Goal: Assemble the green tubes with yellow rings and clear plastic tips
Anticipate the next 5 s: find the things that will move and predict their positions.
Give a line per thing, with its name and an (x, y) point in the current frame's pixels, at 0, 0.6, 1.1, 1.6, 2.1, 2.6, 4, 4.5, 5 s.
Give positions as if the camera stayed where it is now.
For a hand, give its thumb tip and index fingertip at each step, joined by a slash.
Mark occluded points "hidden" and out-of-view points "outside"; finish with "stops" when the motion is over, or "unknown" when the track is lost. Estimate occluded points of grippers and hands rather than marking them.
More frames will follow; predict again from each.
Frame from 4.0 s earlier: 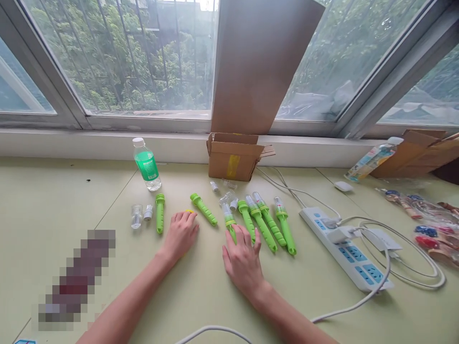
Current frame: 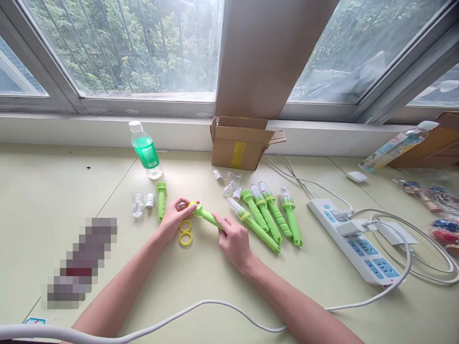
left hand: (196, 206)/(190, 207) (196, 207)/(190, 208) (198, 208)/(190, 208) (200, 210)/(192, 209) (203, 218)/(192, 210) stops
right hand: (223, 227)/(212, 212) (224, 226)/(211, 213) (213, 228)/(211, 214) (214, 226)/(212, 214) (216, 224)/(212, 213) (215, 224)/(212, 211) (217, 224)/(214, 213) (218, 221)/(214, 215) (220, 219)/(215, 226)

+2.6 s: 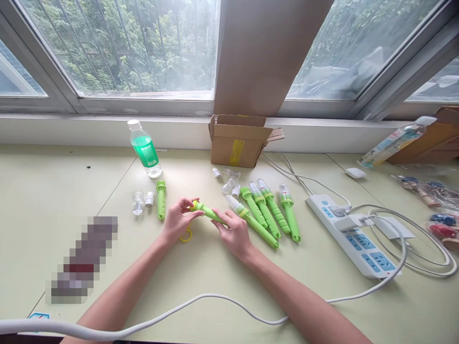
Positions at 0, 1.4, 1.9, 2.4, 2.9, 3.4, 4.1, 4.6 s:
right hand: (214, 221)/(211, 209) (216, 220)/(213, 210) (217, 218)/(213, 212) (219, 216)/(215, 223) (214, 221)/(214, 225) (213, 223)/(216, 220) (213, 222)/(215, 227) (214, 222)/(212, 217)

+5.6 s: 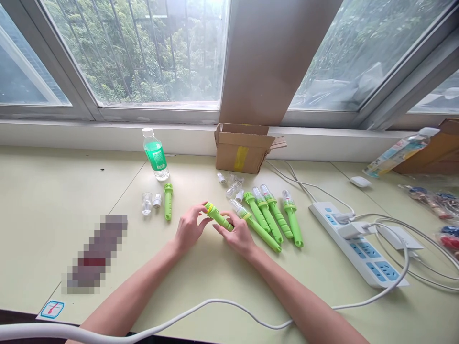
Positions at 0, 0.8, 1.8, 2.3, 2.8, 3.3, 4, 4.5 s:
green plastic tube: (219, 218) (219, 220) (220, 219) (220, 220) (220, 220) (221, 231) (220, 223) (219, 221)
right hand: (217, 225)/(218, 222) (216, 226)/(217, 223) (219, 222)/(217, 229) (216, 226)/(217, 226) (214, 228)/(219, 226) (210, 234)/(214, 222) (212, 232)/(215, 223) (215, 227)/(213, 221)

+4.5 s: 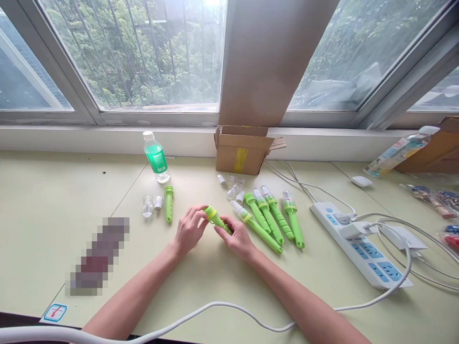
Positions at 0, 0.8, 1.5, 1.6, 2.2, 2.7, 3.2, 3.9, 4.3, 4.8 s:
green plastic tube: (219, 223) (221, 221) (220, 221) (220, 221) (221, 223) (221, 221) (229, 220) stops
yellow ring: (212, 215) (214, 213) (213, 214) (213, 213) (215, 214) (215, 213) (225, 207) (225, 209) (225, 209) (221, 211)
small white plastic tip: (158, 203) (158, 203) (158, 203) (158, 203) (158, 203) (158, 203) (158, 203) (164, 194) (167, 190) (201, 204)
left hand: (207, 219)/(208, 219) (210, 220)/(210, 217) (209, 220)/(208, 218) (209, 220)/(208, 218) (209, 220)/(210, 218) (210, 221)/(206, 223) (208, 218)/(205, 212) (164, 206)/(163, 204) (166, 198)/(165, 194) (200, 209)/(195, 202)
right hand: (215, 229)/(214, 223) (215, 228)/(215, 222) (217, 226)/(216, 224) (216, 226)/(216, 224) (220, 222)/(217, 233) (219, 225)/(217, 221) (228, 217)/(223, 221) (227, 218)/(223, 221) (227, 218)/(224, 221) (225, 220)/(221, 224)

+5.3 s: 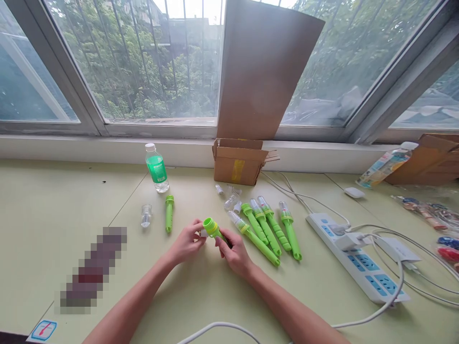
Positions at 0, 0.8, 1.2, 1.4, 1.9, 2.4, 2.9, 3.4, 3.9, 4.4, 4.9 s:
yellow ring: (213, 229) (211, 229) (210, 229) (208, 229) (210, 228) (218, 224) (219, 222) (219, 222) (218, 222) (216, 222) (206, 229)
small white plastic tip: (203, 233) (193, 213) (199, 218) (196, 217) (198, 217) (211, 211) (214, 209) (214, 208) (212, 209) (209, 210) (195, 221)
clear plastic cap: (146, 216) (146, 216) (146, 216) (146, 216) (146, 216) (146, 205) (146, 198) (173, 210) (178, 214) (177, 213) (174, 213)
left hand: (210, 238)/(216, 226) (198, 219)/(188, 201) (202, 222)/(197, 211) (201, 221)/(195, 211) (203, 221)/(199, 210) (164, 205)/(159, 200) (150, 204)/(148, 194) (173, 211)/(169, 208) (182, 214)/(174, 208) (167, 211)/(170, 205) (164, 208)/(167, 204)
right hand: (215, 239)/(214, 244) (214, 239)/(209, 234) (214, 242)/(211, 232) (213, 243)/(215, 234) (217, 238)/(214, 244) (217, 238)/(219, 238) (219, 235)/(219, 237) (219, 235)/(218, 237) (219, 235)/(217, 235) (218, 236)/(214, 231) (212, 243)/(212, 234)

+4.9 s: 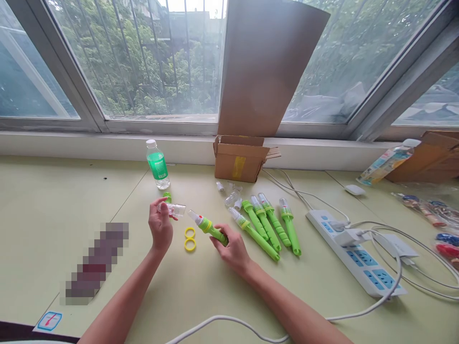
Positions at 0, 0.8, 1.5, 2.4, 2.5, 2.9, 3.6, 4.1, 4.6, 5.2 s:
green plastic tube: (214, 232) (215, 230) (220, 228) (219, 230) (219, 231) (221, 238) (222, 242) (217, 233) (216, 234) (218, 248)
small white plastic tip: (196, 218) (197, 215) (204, 208) (203, 209) (201, 211) (203, 210) (200, 213) (199, 213) (196, 218) (197, 220)
clear plastic cap: (176, 209) (194, 213) (203, 207) (201, 207) (199, 209) (201, 208) (199, 211) (197, 211) (195, 217) (197, 220)
left hand: (166, 204)/(168, 200) (198, 216)/(192, 208) (208, 213)/(201, 204) (208, 216)/(202, 207) (209, 217)/(204, 210) (208, 218)/(207, 210) (207, 217)/(206, 211) (207, 218)/(207, 214) (202, 211)/(203, 208) (203, 199)/(197, 214)
right hand: (213, 239)/(213, 231) (215, 237)/(216, 229) (217, 233)/(217, 224) (215, 235)/(214, 233) (215, 235)/(215, 231) (214, 234)/(216, 246) (215, 233)/(213, 245) (214, 237)/(214, 243) (214, 237)/(212, 236) (214, 237)/(208, 250)

